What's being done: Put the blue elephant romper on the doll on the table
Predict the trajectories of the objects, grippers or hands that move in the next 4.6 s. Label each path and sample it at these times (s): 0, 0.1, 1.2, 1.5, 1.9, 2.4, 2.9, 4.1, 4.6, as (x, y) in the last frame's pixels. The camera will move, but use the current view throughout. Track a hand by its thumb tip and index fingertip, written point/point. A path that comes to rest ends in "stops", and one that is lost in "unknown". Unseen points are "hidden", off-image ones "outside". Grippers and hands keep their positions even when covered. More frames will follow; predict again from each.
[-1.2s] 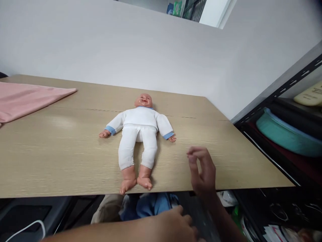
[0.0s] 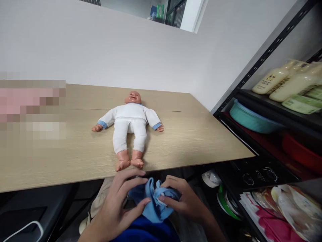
blue elephant romper: (152, 200) (151, 203) (159, 235) (170, 202) (142, 173) (130, 192) (124, 193) (126, 173) (128, 168)
left hand: (142, 193)/(143, 179) (145, 193)/(148, 175) (149, 180)/(150, 145) (163, 195)/(163, 173) (140, 169)/(133, 158) (122, 185)/(130, 170) (86, 235)/(118, 200) (113, 165)/(114, 164) (114, 158)/(116, 151)
right hand: (159, 198)/(160, 196) (160, 205)/(160, 200) (163, 181)/(163, 164) (190, 157)/(180, 143) (160, 180)/(153, 152) (136, 168)/(129, 156) (132, 171)/(121, 167) (128, 167)/(127, 158) (131, 162)/(126, 148)

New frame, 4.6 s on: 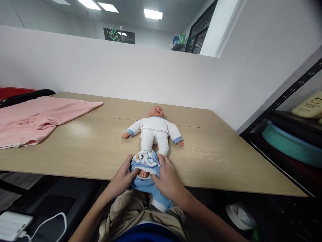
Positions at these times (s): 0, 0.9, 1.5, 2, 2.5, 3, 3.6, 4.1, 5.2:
blue elephant romper: (150, 179) (152, 174) (153, 163) (159, 161) (164, 168) (164, 168) (163, 165) (165, 171) (169, 167)
left hand: (141, 166)/(142, 160) (142, 161)/(144, 157) (137, 157)/(139, 152) (149, 139)/(149, 135) (162, 159)/(161, 154) (167, 159)/(169, 155) (160, 159)/(163, 159) (164, 164)/(167, 162) (166, 158)/(169, 148)
right hand: (154, 173)/(150, 159) (156, 170)/(154, 160) (157, 168)/(154, 155) (170, 152)/(163, 150) (172, 161)/(170, 160) (177, 186)/(165, 176) (177, 165)/(172, 160) (181, 176)/(177, 169) (185, 167)/(182, 161)

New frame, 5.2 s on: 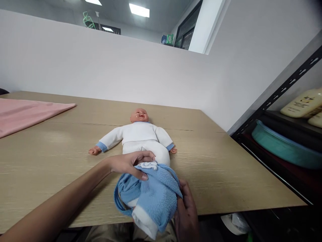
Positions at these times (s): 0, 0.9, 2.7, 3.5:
blue elephant romper: (152, 193) (156, 174) (157, 163) (148, 166)
left hand: (147, 184)/(153, 165) (156, 155)/(149, 148) (153, 153)/(151, 149) (132, 171)/(130, 169)
right hand: (174, 189)/(171, 179) (170, 160)/(169, 159) (161, 141)/(155, 141) (153, 141)/(152, 141)

